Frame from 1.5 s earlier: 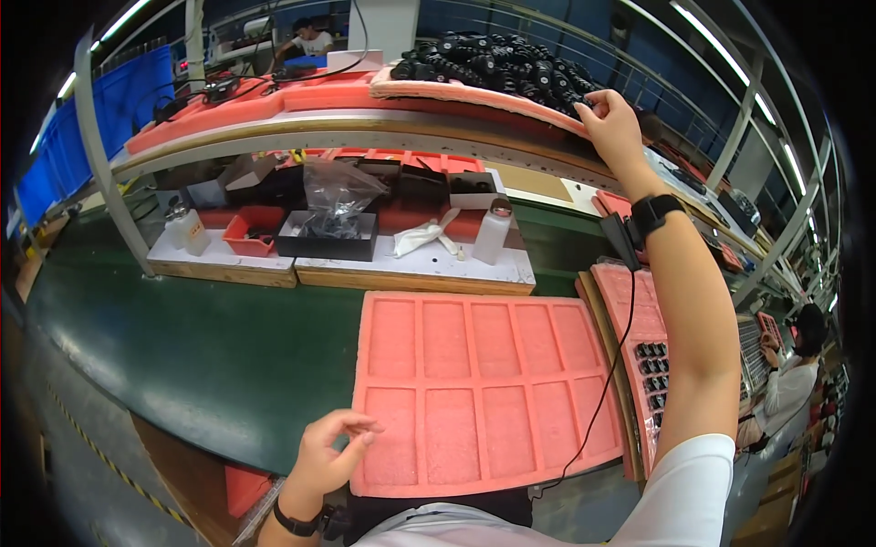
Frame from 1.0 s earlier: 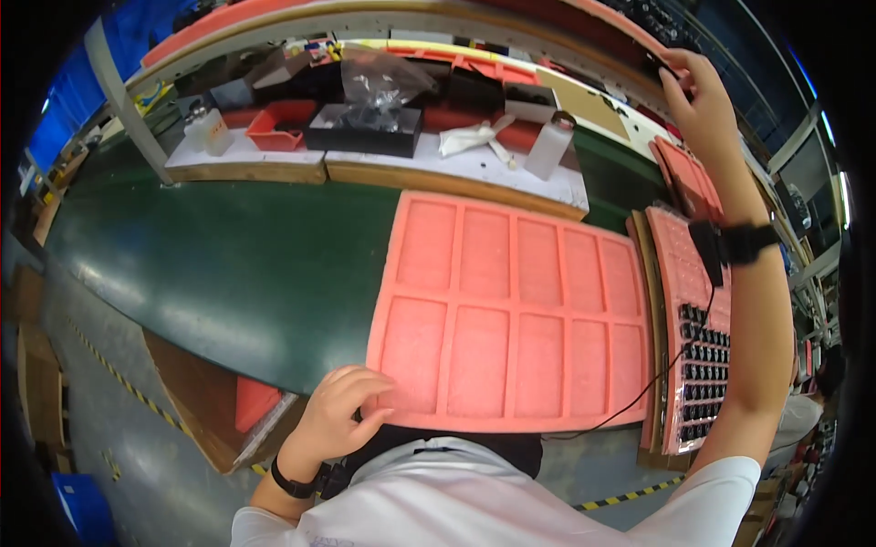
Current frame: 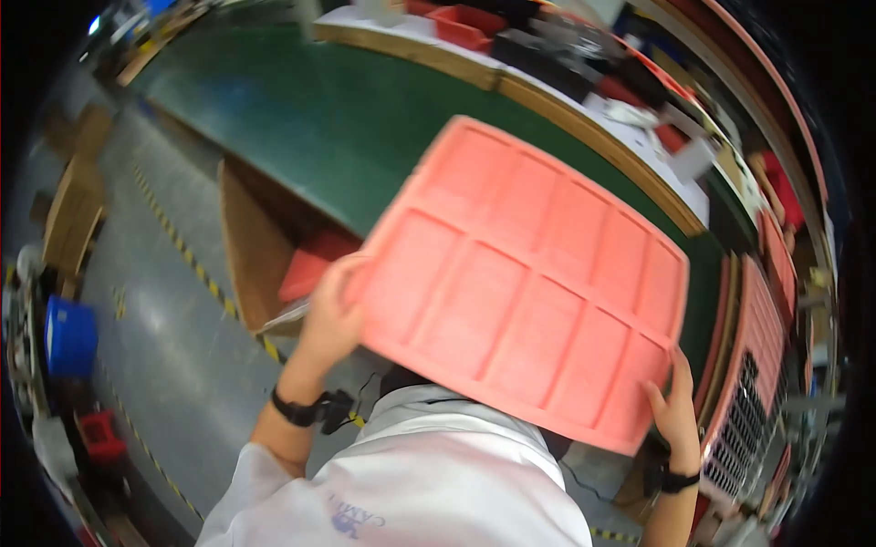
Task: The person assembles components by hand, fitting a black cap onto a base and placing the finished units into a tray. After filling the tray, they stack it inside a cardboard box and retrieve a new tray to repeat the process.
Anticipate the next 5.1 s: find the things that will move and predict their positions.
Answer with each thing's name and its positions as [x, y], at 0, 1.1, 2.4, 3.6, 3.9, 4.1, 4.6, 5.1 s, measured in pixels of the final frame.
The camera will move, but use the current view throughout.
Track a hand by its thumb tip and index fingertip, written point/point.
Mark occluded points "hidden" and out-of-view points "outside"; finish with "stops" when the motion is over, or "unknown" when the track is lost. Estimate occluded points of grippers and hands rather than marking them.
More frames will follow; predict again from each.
pink foam compartment tray: [527, 273] [347, 203] [258, 249] [277, 276] [277, 276] [277, 276] [286, 296] [306, 295]
open cardboard box: [281, 253] [281, 253] [281, 253] [251, 266] [250, 282] [242, 298] [242, 289] [242, 289]
clear plastic blister tray: [285, 317] [285, 317] [285, 317] [299, 328] [281, 343] [243, 366] [212, 350] [212, 350]
left hand: [353, 304]/[365, 259] [153, 335]/[167, 299] [207, 277]/[209, 266] [332, 337]/[330, 324] [270, 372]/[276, 368] [217, 390]/[224, 385] [280, 316]/[281, 322] [302, 345]/[301, 354]
right hand: [651, 386]/[674, 349] [600, 264]/[597, 227] [591, 326]/[589, 281] [380, 320]/[369, 291] [362, 349]/[342, 320] [355, 376]/[329, 348] [453, 351]/[419, 287] [494, 365]/[458, 293]

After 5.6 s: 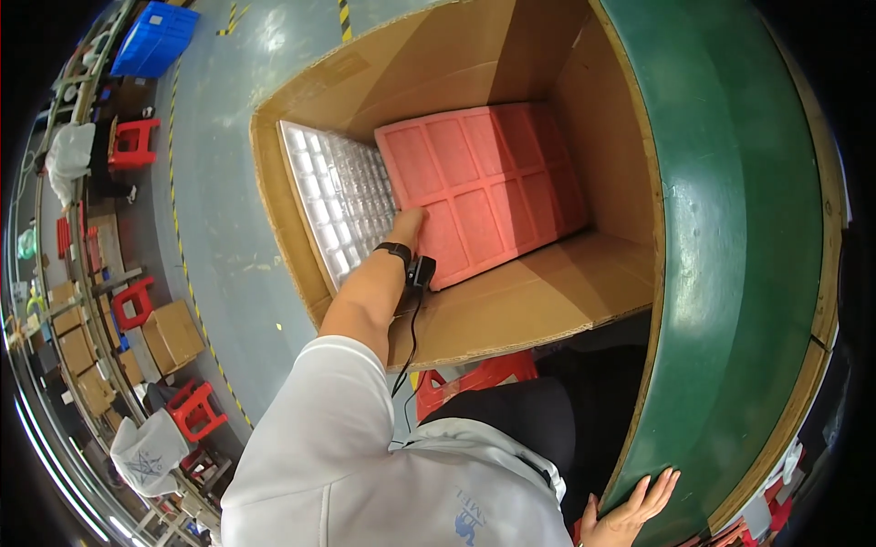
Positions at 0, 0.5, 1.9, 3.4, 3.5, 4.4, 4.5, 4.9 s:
pink foam compartment tray: [486, 187] [487, 185] [488, 214] [473, 200] stops
pink foam tray: [555, 319] [555, 319] [377, 152] [388, 154] [398, 157] [393, 182] stops
left hand: [429, 214]/[422, 215] [447, 203]/[441, 189] [416, 188]/[416, 177] [425, 191]/[405, 183] [433, 185]/[416, 180] [404, 213]/[388, 218] [401, 212]/[386, 217] [412, 208]/[408, 213]

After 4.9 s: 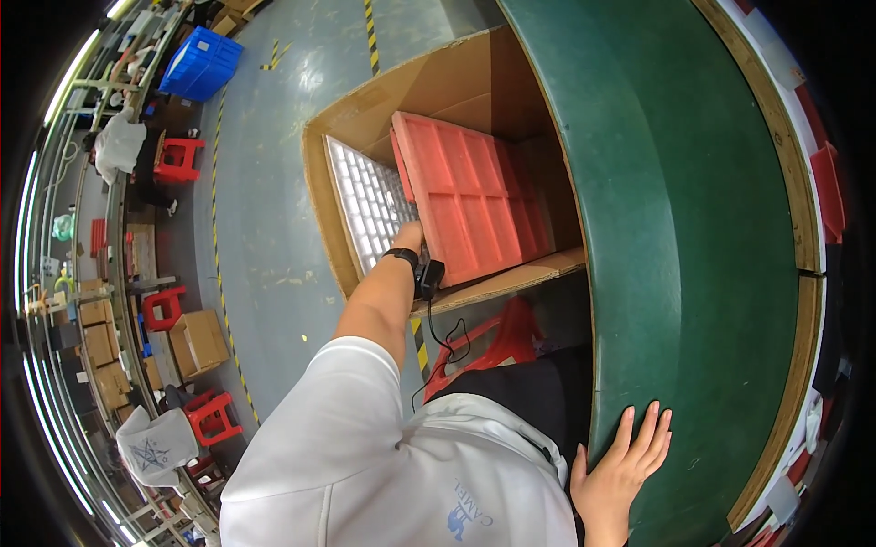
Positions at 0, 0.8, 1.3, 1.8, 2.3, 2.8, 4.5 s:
pink foam compartment tray: [472, 200] [472, 200] [472, 200] [472, 200] [466, 202] [455, 198] [404, 226]
clear plastic blister tray: [370, 202] [370, 202] [370, 202] [353, 199] [361, 198] [368, 196] [298, 269]
pink foam tray: [401, 167] [401, 167] [401, 167] [401, 167] [386, 170] hidden [332, 196]
left hand: [421, 223]/[419, 230] [417, 221]/[404, 232] [414, 222]/[405, 231] [410, 224]/[416, 235] [404, 205]/[403, 207] [401, 198]/[385, 179] [388, 252]/[381, 226]

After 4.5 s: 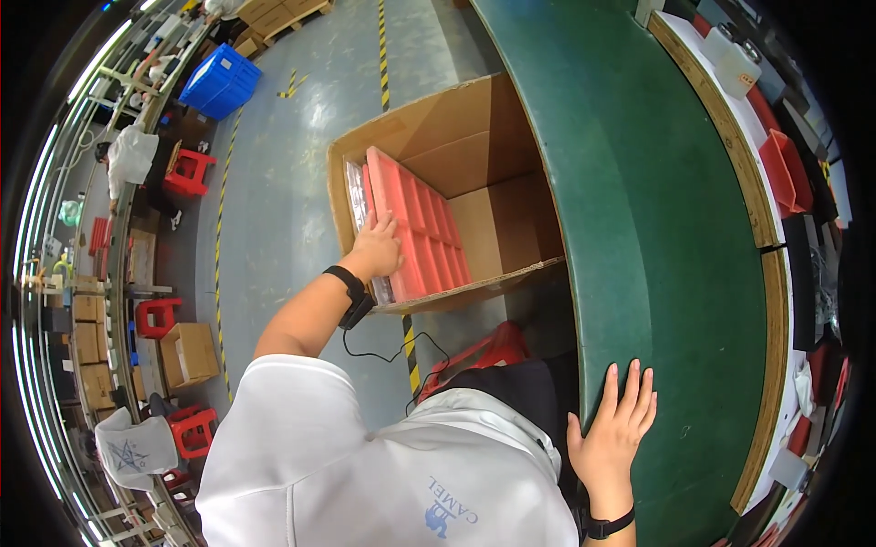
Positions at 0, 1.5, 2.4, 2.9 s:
left hand: [399, 261]/[395, 239] [601, 470]/[623, 477] [579, 492]/[604, 520] [588, 464]/[611, 488]

